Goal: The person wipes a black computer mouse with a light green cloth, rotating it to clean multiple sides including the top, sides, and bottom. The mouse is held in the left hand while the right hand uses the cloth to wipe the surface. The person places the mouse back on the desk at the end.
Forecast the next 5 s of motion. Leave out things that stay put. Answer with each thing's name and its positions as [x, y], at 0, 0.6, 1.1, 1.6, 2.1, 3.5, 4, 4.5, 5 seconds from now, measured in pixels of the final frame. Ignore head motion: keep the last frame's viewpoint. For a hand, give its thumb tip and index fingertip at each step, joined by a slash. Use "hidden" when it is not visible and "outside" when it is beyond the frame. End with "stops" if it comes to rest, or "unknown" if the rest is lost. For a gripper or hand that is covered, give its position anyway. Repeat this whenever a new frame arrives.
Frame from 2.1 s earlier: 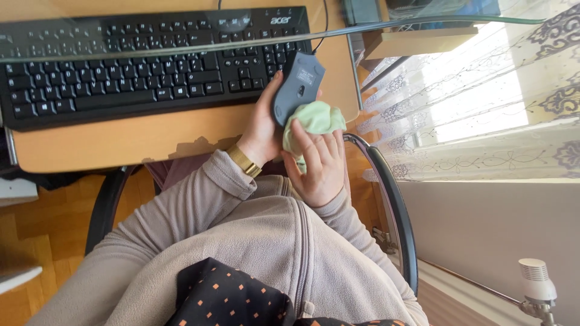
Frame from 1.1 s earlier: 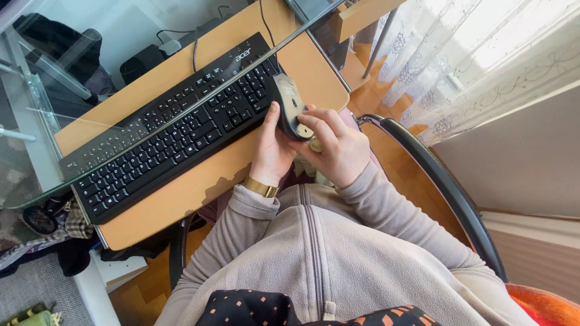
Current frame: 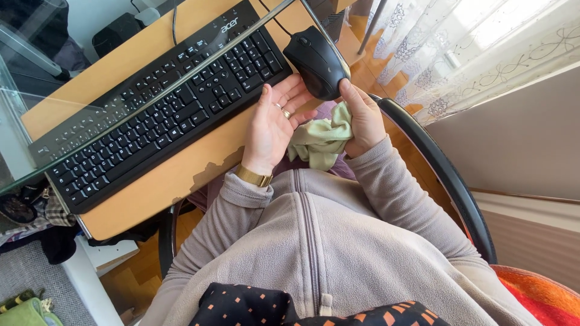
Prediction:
black computer mouse: [315, 62] [307, 75] [305, 82] [306, 84] [305, 82] [301, 81] stops
left hand: [265, 84]/[299, 72] [308, 88]/[306, 78] [309, 90]/[299, 79] [312, 90]/[298, 81] [312, 91]/[298, 80] [308, 91]/[295, 80] stops
right hand: [341, 82]/[335, 86] [334, 94]/[324, 95] [325, 84]/[331, 82] [329, 84]/[331, 82] [321, 85]/[331, 82] [315, 104]/[327, 99] [316, 102]/[319, 93] [328, 82]/[329, 79] [316, 86]/[326, 80]

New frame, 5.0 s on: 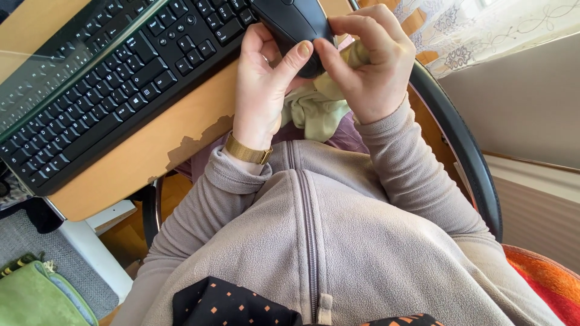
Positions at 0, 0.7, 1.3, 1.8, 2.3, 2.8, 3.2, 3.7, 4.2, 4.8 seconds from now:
black computer mouse: [295, 27] [295, 26] [290, 26] [291, 27] [291, 28] [289, 28] [287, 27] [285, 25] [283, 22] [281, 22]
light green cloth: [321, 101] [338, 97] [319, 93] [322, 95] [320, 95] [316, 97] [318, 97] [316, 97] [312, 95] [310, 95]
right hand: [317, 35]/[333, 26] [395, 24]/[409, 33] [327, 59]/[329, 49] [336, 44]/[330, 40] [340, 49]/[327, 48] [327, 57]/[316, 58] [328, 48]/[320, 49] [324, 57]/[316, 59] [320, 47]/[312, 49] [320, 45]/[310, 49]

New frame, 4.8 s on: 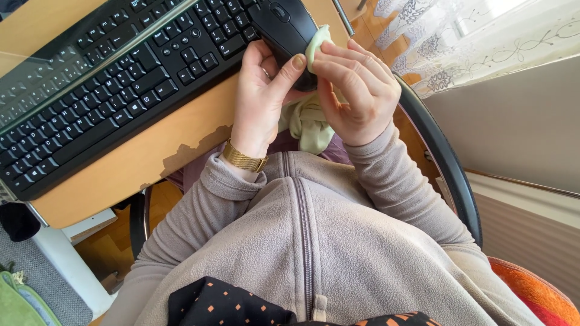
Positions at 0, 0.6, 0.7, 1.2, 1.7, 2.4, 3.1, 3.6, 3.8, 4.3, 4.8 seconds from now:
black computer mouse: [285, 40] [288, 41] [285, 41] [287, 41] [294, 39] [295, 42] [287, 42] [275, 49] stops
light green cloth: [312, 109] [315, 109] [313, 109] [316, 107] [361, 86] [328, 90] [340, 59] [323, 50] [329, 65] [320, 64] [317, 33]
left hand: [299, 60]/[284, 41] [302, 60]/[285, 41] [299, 60]/[284, 43] [300, 59]/[286, 43] [296, 56]/[284, 39] [308, 68]/[294, 32] [271, 51]/[266, 14] [248, 45]/[279, 27] [252, 46]/[273, 34] [254, 46]/[275, 28] [251, 44]/[275, 29]
right hand: [322, 63]/[314, 66] [327, 61]/[320, 63] [323, 69]/[315, 72] [332, 65]/[321, 67] [455, 67]/[466, 48] [332, 38]/outside [313, 115]/[324, 70] [295, 102]/[310, 43] [300, 87]/[328, 16] [301, 96]/[317, 29] [288, 117]/[299, 42]

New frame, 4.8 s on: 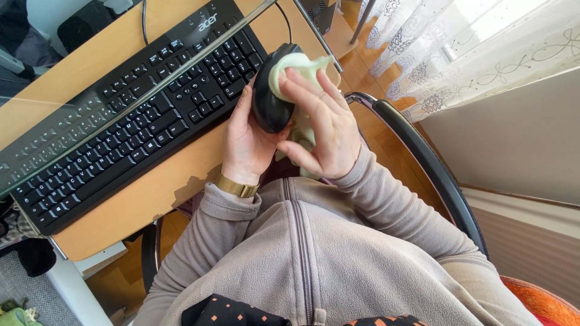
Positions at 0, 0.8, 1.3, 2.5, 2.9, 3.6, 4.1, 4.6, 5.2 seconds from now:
black computer mouse: [274, 89] [277, 92] [285, 85] [289, 41] [279, 29] [278, 27] [273, 29] [277, 31] [285, 39]
light green cloth: [301, 76] [311, 104] [314, 149] [313, 144] [308, 142] [300, 145] [293, 144] [303, 154] [318, 171]
wooden sliding keyboard tray: [186, 150] [186, 150] [186, 150] [186, 150] [186, 150] [169, 165] [166, 163] [171, 160] [176, 151]
black Acer keyboard: [139, 113] [139, 113] [139, 113] [139, 113] [139, 113] [139, 113] [129, 125] [127, 121] [132, 117]
left hand: [248, 86]/[269, 72] [252, 87]/[273, 75] [264, 89]/[272, 66] [277, 122]/[279, 105] [272, 130]/[271, 129] [132, 202]/[142, 191] [129, 205]/[132, 196] [138, 203]/[138, 205] [144, 205]/[143, 193]
right hand: [281, 147]/[287, 84] [293, 119]/[311, 70] [337, 128]/[322, 131] [285, 73]/[312, 39] [282, 68]/[302, 26] [319, 90]/[333, 107] [304, 91]/[316, 96] [306, 93]/[313, 86] [308, 93]/[314, 92]

